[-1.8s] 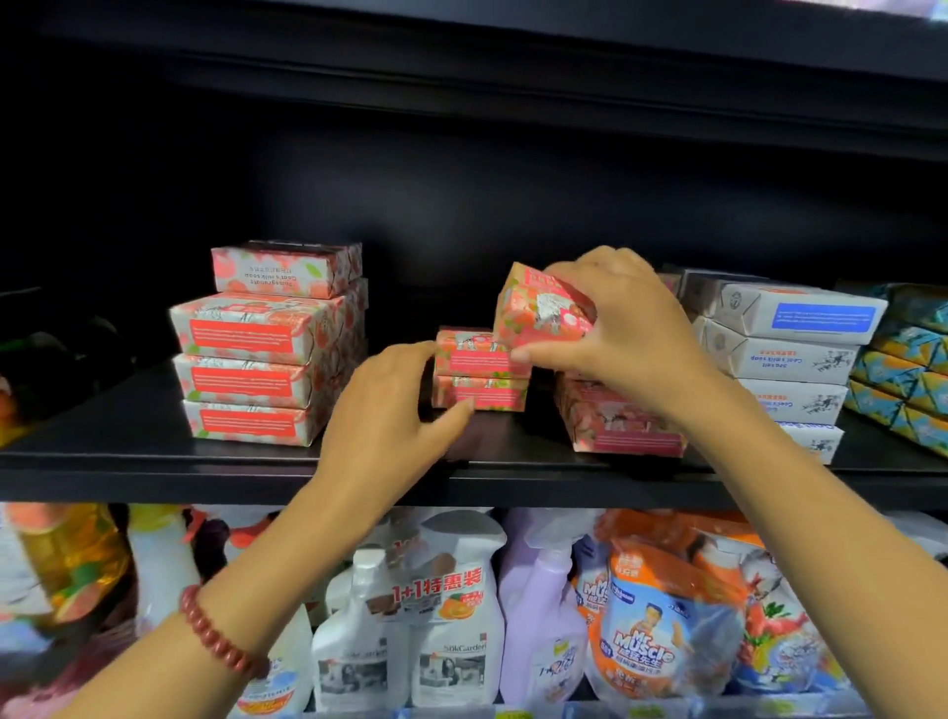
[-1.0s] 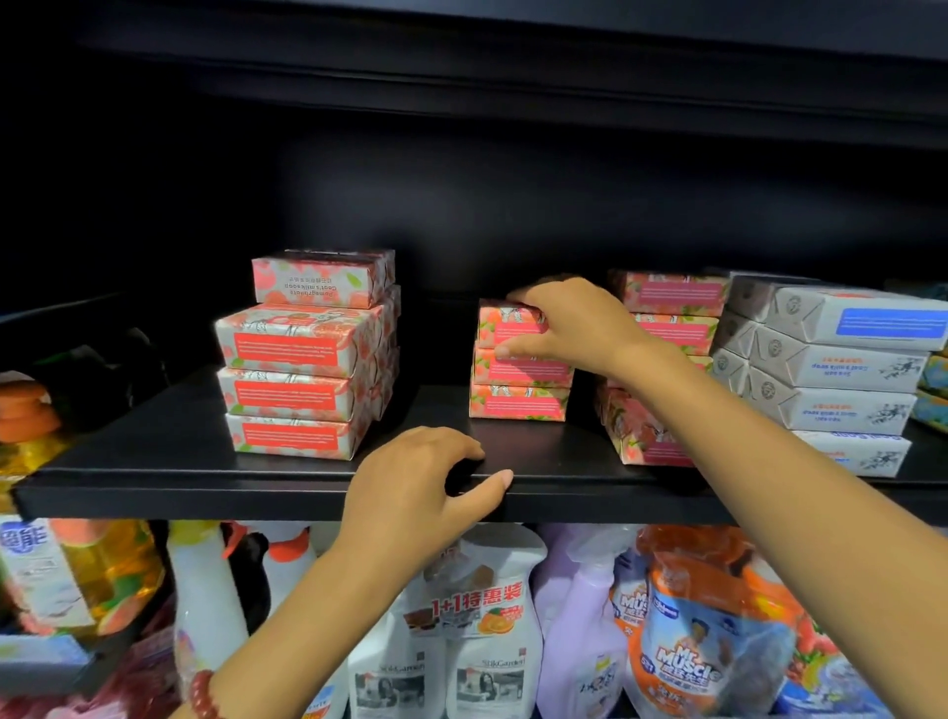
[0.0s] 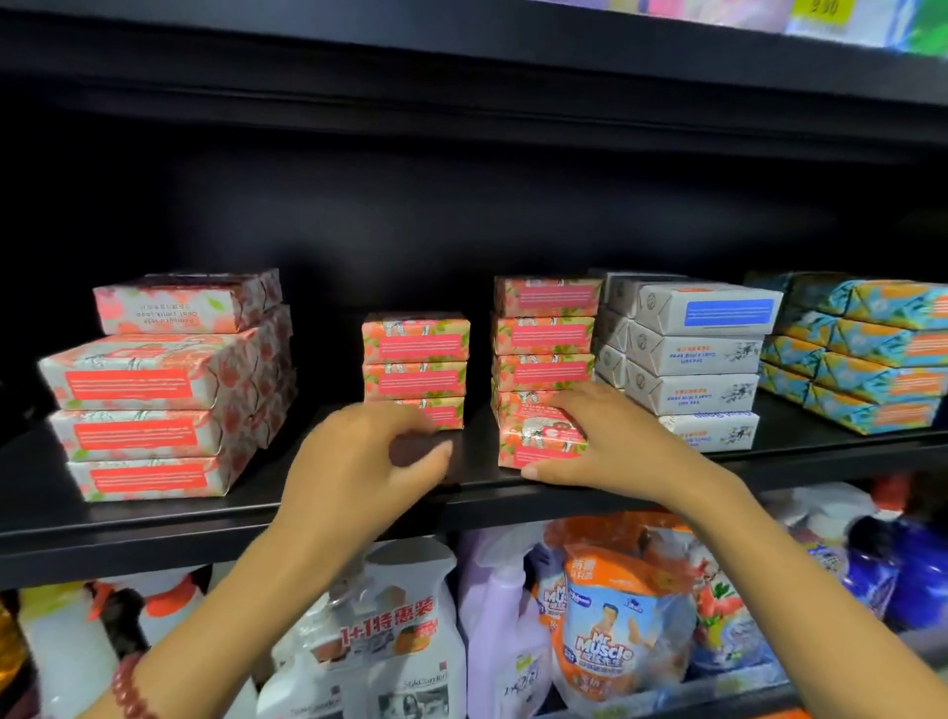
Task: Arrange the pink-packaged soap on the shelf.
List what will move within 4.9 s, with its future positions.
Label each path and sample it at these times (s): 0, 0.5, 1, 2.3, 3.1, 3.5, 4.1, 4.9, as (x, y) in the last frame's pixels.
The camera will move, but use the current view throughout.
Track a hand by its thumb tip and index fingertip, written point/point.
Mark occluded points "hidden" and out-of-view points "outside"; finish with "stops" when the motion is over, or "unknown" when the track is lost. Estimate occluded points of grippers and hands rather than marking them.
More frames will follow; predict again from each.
pink wrapped soap bar: (542, 436) (607, 436) (582, 446) (393, 443) (409, 443) stops
pink wrapped soap bar: (548, 295) (553, 294) (514, 270) (415, 300) stops
pink wrapped soap bar: (544, 335) (544, 335) (544, 335) (544, 335) (544, 335) (531, 334) (554, 376) (650, 461)
left hand: (454, 444)/(440, 432) (573, 307)/(525, 256) (520, 282)/(485, 232) (360, 468)/(336, 445) (403, 497)/(388, 491) (442, 500)/(422, 489) (436, 457)/(423, 445) (578, 389)/(548, 342)
right hand: (518, 468)/(532, 396) (569, 474)/(591, 396) (544, 497)/(565, 398) (372, 484)/(385, 400) (499, 348)/(510, 311) (513, 369)/(530, 314) (522, 414)/(549, 340) (617, 508)/(634, 416)

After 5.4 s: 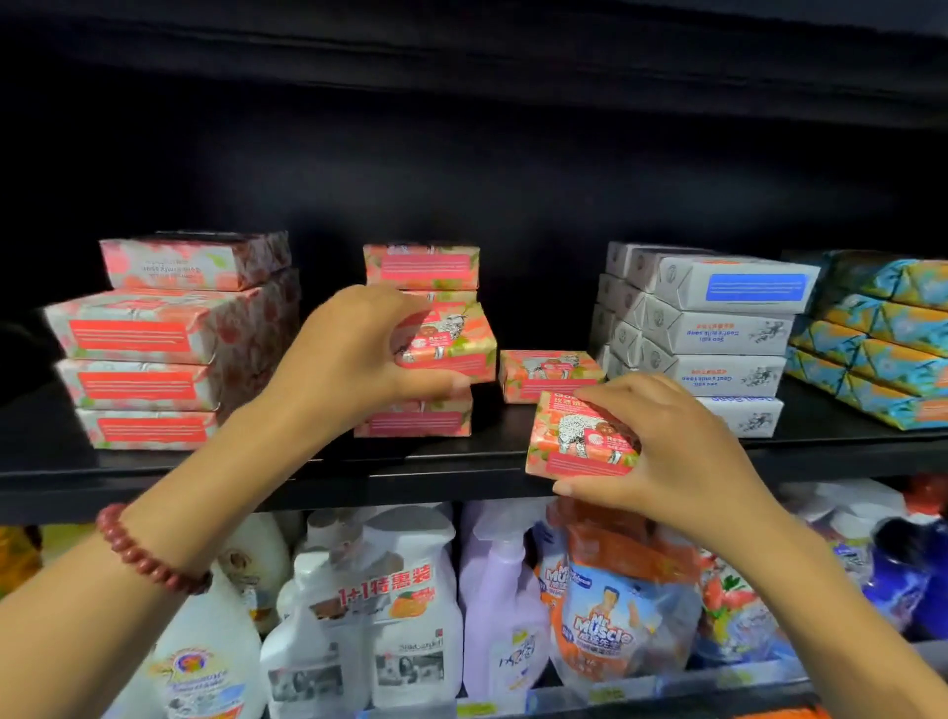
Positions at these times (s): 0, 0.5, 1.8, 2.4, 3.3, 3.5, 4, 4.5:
pink wrapped soap bar: (584, 439) (552, 434) (403, 322) (408, 330) stops
pink wrapped soap bar: (443, 341) (424, 367) (410, 377) stops
pink wrapped soap bar: (548, 372) (548, 372) (548, 372) (548, 372) (530, 382) (542, 297) (381, 277) (393, 278)
left hand: (474, 383)/(440, 321) (429, 389)/(420, 346) (385, 459)/(347, 447) (382, 458)/(345, 449) (380, 454)/(336, 449) (382, 452)/(337, 451) stops
right hand: (552, 494)/(568, 391) (514, 495)/(541, 387) (380, 351)/(395, 283) (442, 398)/(460, 367) (505, 404)/(529, 365) (514, 316)/(551, 262) (357, 293)/(384, 250) (398, 294)/(421, 243)

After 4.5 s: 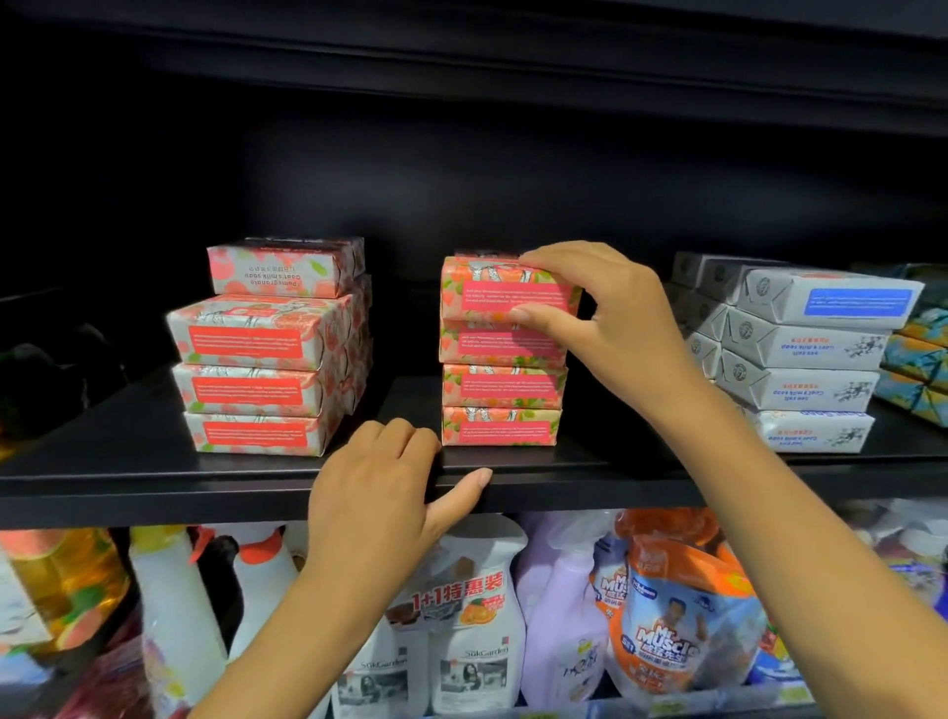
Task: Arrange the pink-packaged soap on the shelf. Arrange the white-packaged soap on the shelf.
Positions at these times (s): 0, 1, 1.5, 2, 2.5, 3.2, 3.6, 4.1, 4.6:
white Goat Soap bar: (831, 298) (824, 297) (848, 344) (837, 357) (836, 391) (873, 410) (841, 430) (786, 432) (770, 414)
left hand: (481, 455)/(421, 464) (703, 450)/(651, 457) (752, 314)/(718, 373) (744, 367)/(743, 384) (764, 417)/(698, 369) (751, 448)/(726, 349) (733, 478)/(687, 392) (680, 475)/(658, 389) (649, 451)/(651, 423)
right hand: (504, 305)/(519, 254) (796, 338)/(824, 281) (827, 350)/(842, 310) (832, 362)/(818, 290) (795, 409)/(786, 356) (780, 447)/(771, 376) (738, 443)/(775, 412) (729, 496)/(740, 430) (741, 487)/(723, 463)

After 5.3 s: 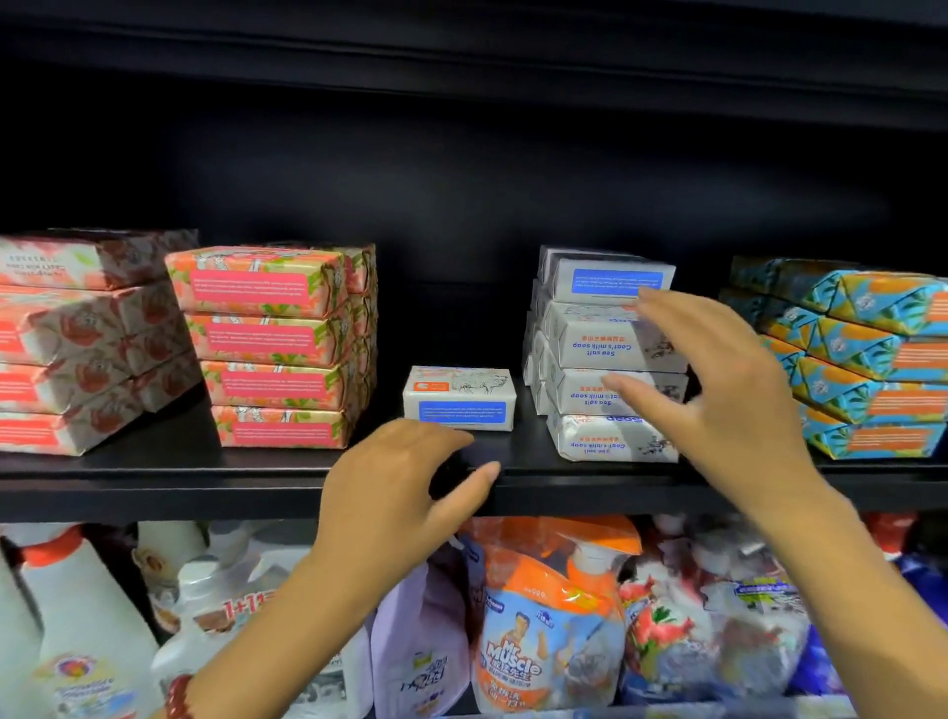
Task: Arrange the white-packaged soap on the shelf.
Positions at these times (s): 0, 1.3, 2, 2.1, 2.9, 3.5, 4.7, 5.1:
white Goat Soap bar: (612, 336) (525, 381) (506, 404) (515, 410) (508, 408) (471, 366) (464, 363) (464, 363)
white Goat Soap bar: (604, 390) (604, 390) (604, 390) (604, 390) (604, 390) (604, 390) (614, 397) (580, 403)
left hand: (492, 462)/(470, 451) (505, 401)/(493, 363) (492, 462)/(478, 353) (501, 455)/(493, 351) (482, 466)/(464, 382) (477, 391)/(438, 338) (501, 473)/(495, 472) (492, 361)/(520, 408)
right hand: (602, 373)/(632, 303) (567, 387)/(574, 309) (526, 477)/(549, 346) (531, 453)/(551, 344) (541, 442)/(546, 383) (506, 494)/(505, 465) (608, 438)/(627, 375) (619, 408)/(615, 368)

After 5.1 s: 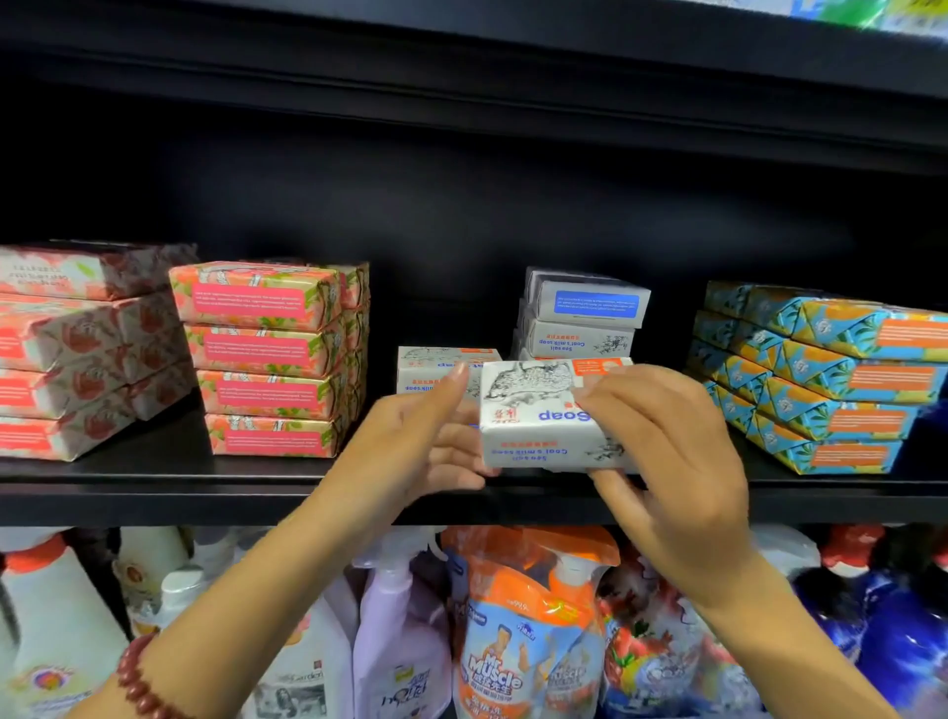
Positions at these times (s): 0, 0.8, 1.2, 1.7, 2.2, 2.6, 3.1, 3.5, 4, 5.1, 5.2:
white Goat Soap bar: (555, 414) (513, 404) (513, 414) (727, 401) (709, 432) (704, 442) (719, 442) (719, 442) (719, 442) (698, 442) (694, 442)
white Goat Soap bar: (590, 444) (590, 444) (590, 444) (590, 444) (590, 444) (590, 444) (593, 458) (600, 451) (530, 437) (549, 403) (548, 408)
left hand: (477, 374)/(504, 420) (492, 442)/(480, 372) (493, 421)/(483, 357) (522, 488)/(502, 462) (519, 490)/(500, 472) (519, 491)/(498, 471) (512, 501)/(495, 469) (525, 489)/(512, 413) (510, 437)/(503, 398) (530, 392)/(548, 389) (530, 398)/(549, 392)
right hand: (595, 421)/(592, 383) (521, 446)/(543, 374) (524, 464)/(565, 417) (734, 419)/(751, 395) (723, 417)/(762, 454) (728, 409)/(743, 411) (565, 512)/(588, 434) (584, 461)/(581, 414) (542, 494)/(556, 421) (676, 427)/(738, 460) (674, 428)/(735, 452)

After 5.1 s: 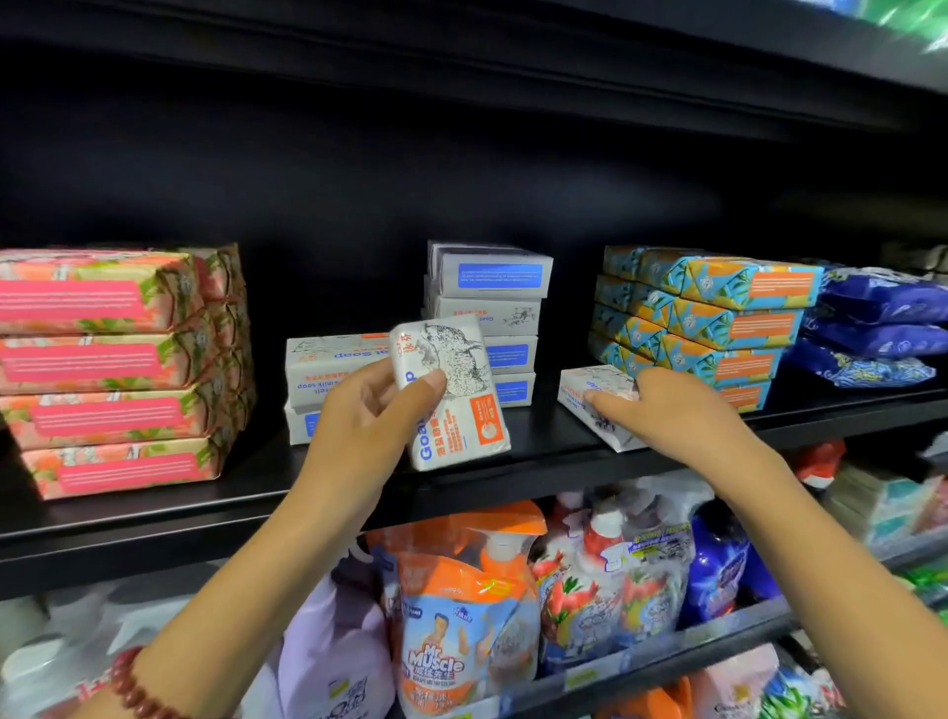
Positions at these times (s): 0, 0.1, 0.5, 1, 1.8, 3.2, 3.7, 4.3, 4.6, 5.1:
white Goat Soap bar: (607, 403) (604, 405) (577, 397) (685, 450) hidden hidden hidden outside outside outside
white Goat Soap bar: (450, 391) (451, 397) (458, 405) (535, 426) outside hidden outside outside outside outside
left hand: (439, 375)/(458, 370) (440, 381)/(460, 373) (451, 390)/(468, 373) (533, 413)/(533, 400) outside unknown
right hand: (588, 392)/(644, 416) (586, 393)/(640, 410) (582, 426)/(590, 353) (661, 474)/(695, 434) unknown

